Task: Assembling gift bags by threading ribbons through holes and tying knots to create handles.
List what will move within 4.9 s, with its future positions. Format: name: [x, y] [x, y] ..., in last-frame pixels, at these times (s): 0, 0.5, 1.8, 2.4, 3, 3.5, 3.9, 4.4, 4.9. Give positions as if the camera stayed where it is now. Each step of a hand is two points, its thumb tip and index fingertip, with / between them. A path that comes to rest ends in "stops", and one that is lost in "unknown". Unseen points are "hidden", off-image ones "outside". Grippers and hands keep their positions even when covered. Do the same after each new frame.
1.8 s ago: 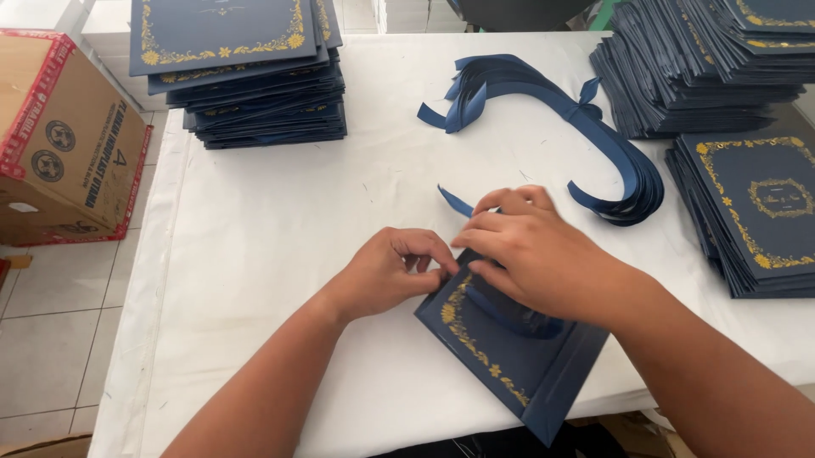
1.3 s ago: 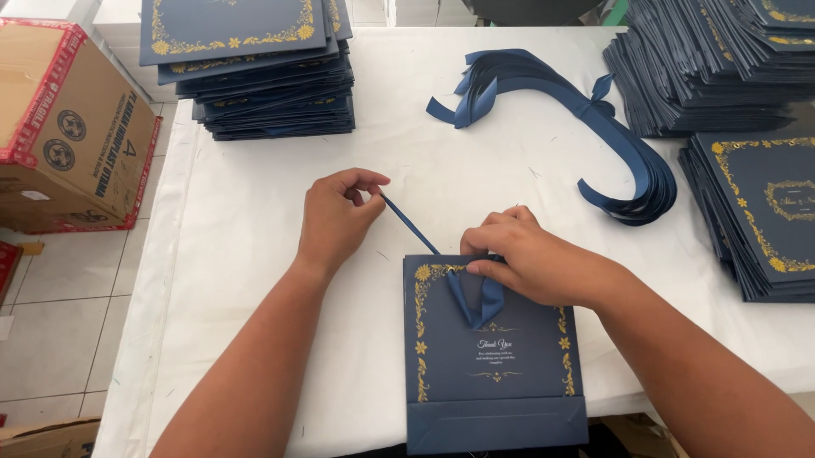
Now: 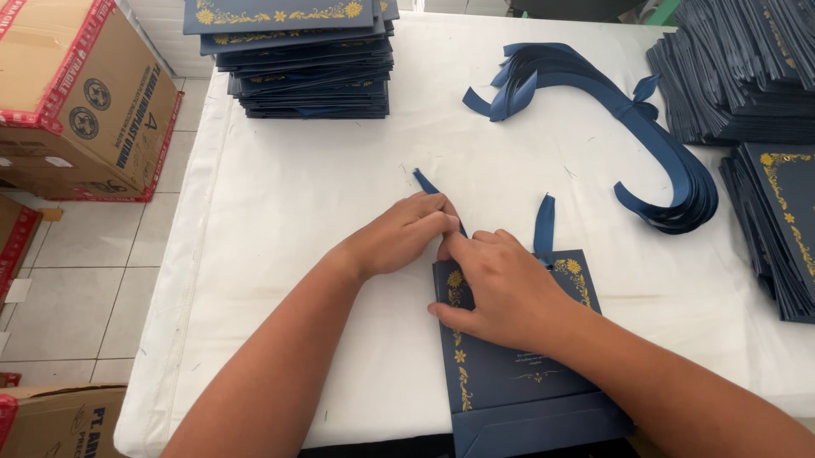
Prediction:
navy gift bag with gold border: [530, 359] [541, 362] [540, 354] [533, 349] [525, 327] [523, 326] [525, 323] [529, 323] [523, 310]
blue satin ribbon: [458, 232] [480, 209] [492, 218] [480, 211] [496, 283] [492, 269] [497, 251] [498, 249] [500, 234]
left hand: [458, 219]/[461, 254] [462, 242]/[492, 266] [459, 254]/[479, 279] [458, 208]/[465, 256] [452, 210]/[455, 217] [456, 245]/[460, 232] [450, 241]/[458, 242] [507, 214]/[460, 222] [509, 266]/[483, 223]
right hand: [434, 308]/[448, 266] [470, 276]/[469, 263] [463, 313]/[477, 284] [445, 347]/[457, 246] [471, 202]/[501, 208] [464, 158]/[475, 169] [492, 99]/[513, 123] [530, 205]/[532, 211] [552, 177]/[557, 191]

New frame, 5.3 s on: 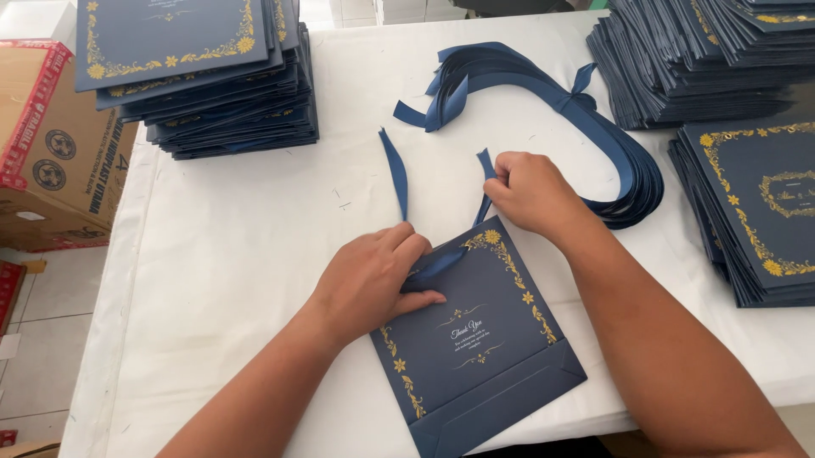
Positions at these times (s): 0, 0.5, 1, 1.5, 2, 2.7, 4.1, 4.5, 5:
navy gift bag with gold border: [471, 336] [479, 344] [478, 343] [481, 344] [480, 352] [473, 353] [474, 342] [470, 351] [470, 351]
blue satin ribbon: [439, 263] [448, 260] [450, 256] [446, 259] [451, 264] [434, 266] [451, 209] [401, 215] [411, 205]
left hand: [437, 300]/[421, 257] [443, 307]/[434, 251] [438, 266]/[419, 244] [451, 312]/[425, 253] [452, 327]/[431, 262] [368, 179]/[353, 177] [415, 203]/[424, 212] [371, 165]/[377, 168] [410, 178]/[410, 177]
right hand: [500, 183]/[504, 196] [444, 168]/[447, 173] [456, 212]/[465, 217] [467, 196]/[470, 208] [469, 196]/[473, 214] [432, 181]/[427, 180] [455, 155]/[453, 150] [406, 178]/[405, 187] [411, 174]/[418, 187]

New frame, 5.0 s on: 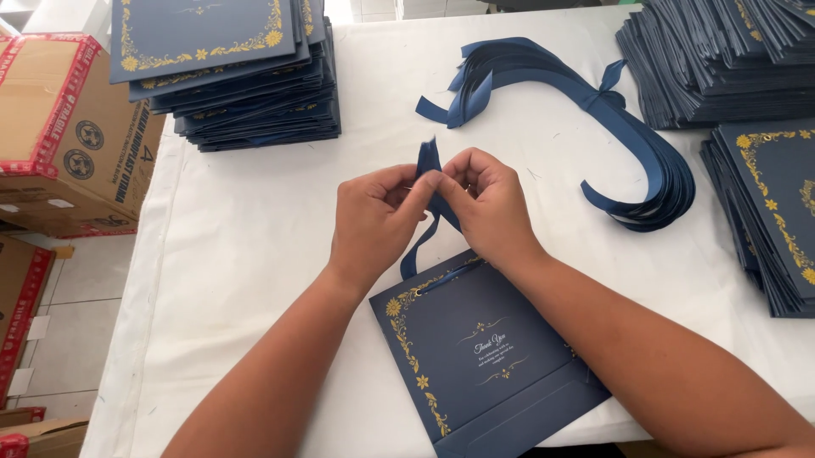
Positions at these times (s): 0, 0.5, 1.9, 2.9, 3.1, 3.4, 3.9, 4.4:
navy gift bag with gold border: [489, 351] [489, 351] [489, 351] [489, 351] [489, 351] [489, 351] [480, 322] [472, 288]
blue satin ribbon: [433, 204] [450, 200] [443, 213] [440, 212] [438, 212] [437, 208] [413, 188] [427, 185]
left hand: [433, 177]/[433, 175] [432, 175]/[438, 170] [441, 181]/[438, 168] [403, 153]/[404, 152] [403, 153]/[405, 151] [403, 153]/[408, 153] [374, 148]/[370, 157] [403, 172]/[385, 163]
right hand: [433, 172]/[439, 186] [451, 156]/[440, 161] [434, 181]/[427, 181] [429, 185]/[432, 175] [422, 192]/[429, 187] [427, 189]/[427, 182] [446, 200]/[436, 218] [426, 189]/[424, 185]

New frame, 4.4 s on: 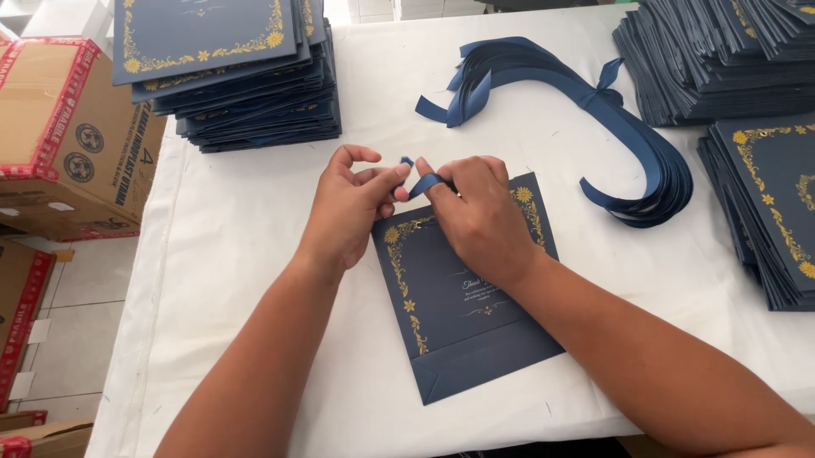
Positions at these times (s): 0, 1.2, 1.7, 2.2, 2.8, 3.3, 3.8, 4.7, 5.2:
navy gift bag with gold border: [474, 285] [472, 300] [470, 301] [473, 295] [473, 297] [472, 301] [470, 303] [472, 305] [479, 304]
left hand: [403, 171]/[386, 161] [407, 185]/[376, 130] [399, 192]/[398, 107] [419, 187]/[404, 106] [419, 184]/[414, 110] [410, 177]/[367, 108] [430, 165]/[431, 157] [427, 173]/[430, 174] [423, 174]/[427, 175]
right hand: [427, 187]/[425, 183] [436, 190]/[436, 192] [426, 192]/[426, 190] [435, 181]/[433, 193] [432, 184]/[438, 150] [440, 175]/[441, 177] [446, 176]/[445, 170] [444, 178]/[444, 169] [435, 179]/[433, 178]

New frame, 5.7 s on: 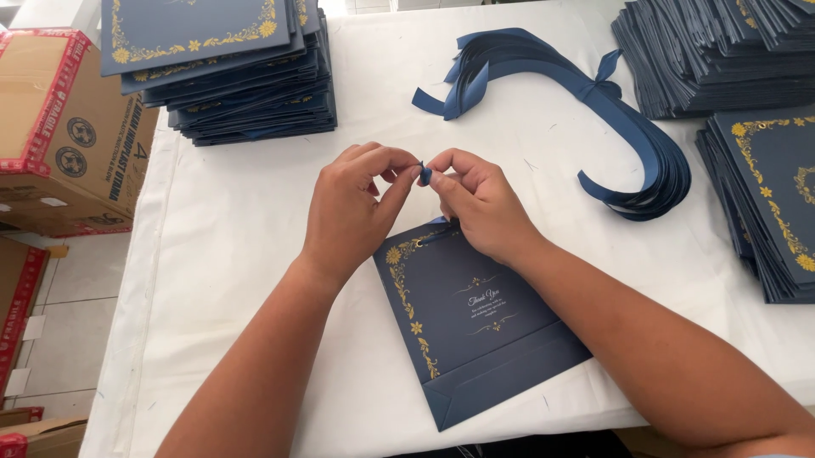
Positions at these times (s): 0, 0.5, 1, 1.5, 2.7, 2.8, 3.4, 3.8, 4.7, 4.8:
navy gift bag with gold border: [481, 310] [481, 324] [480, 326] [476, 326] [476, 324] [476, 324] [476, 324] [476, 324] [497, 293] [505, 300]
blue satin ribbon: [427, 178] [426, 178] [434, 184] [450, 184] [452, 184] [452, 183] [450, 191] [441, 189] [441, 181] [459, 184]
left hand: [416, 168]/[420, 167] [417, 169]/[420, 168] [407, 158]/[419, 137] [444, 193]/[455, 200] [445, 194]/[453, 211] [444, 192]/[454, 208] [446, 197]/[452, 210] [432, 192]/[438, 197] [412, 236]/[415, 204] [439, 248]/[443, 205]
right hand: [437, 176]/[424, 185] [432, 179]/[422, 191] [434, 170]/[426, 181] [443, 174]/[454, 174] [479, 145]/[474, 163] [480, 145]/[474, 161] [466, 173]/[470, 170] [456, 182]/[462, 177] [460, 204]/[462, 194] [483, 203]/[486, 201]

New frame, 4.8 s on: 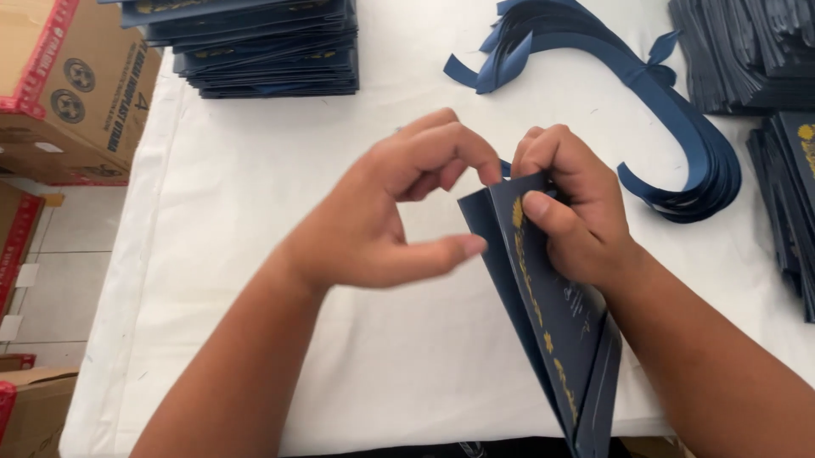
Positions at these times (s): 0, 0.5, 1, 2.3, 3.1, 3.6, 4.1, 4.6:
navy gift bag with gold border: [550, 305] [555, 313] [554, 316] [547, 324] [487, 174] [497, 97] [522, 150] [523, 180]
blue satin ribbon: [506, 168] [424, 159] [422, 158] [466, 151] [493, 71] outside [538, 180] [546, 163]
left hand: [484, 241]/[494, 191] [530, 320]/[508, 229] [519, 307]/[509, 233] [519, 320]/[499, 246] [402, 123]/[399, 66] [418, 127]/[400, 97] [445, 170]/[347, 70] [419, 161]/[419, 169]
right hand: [534, 193]/[532, 190] [546, 225]/[539, 210] [544, 228]/[542, 213] [550, 237]/[550, 215] [542, 110]/[593, 48] [565, 135]/[569, 114] [571, 176]/[649, 38] [580, 164]/[655, 119]

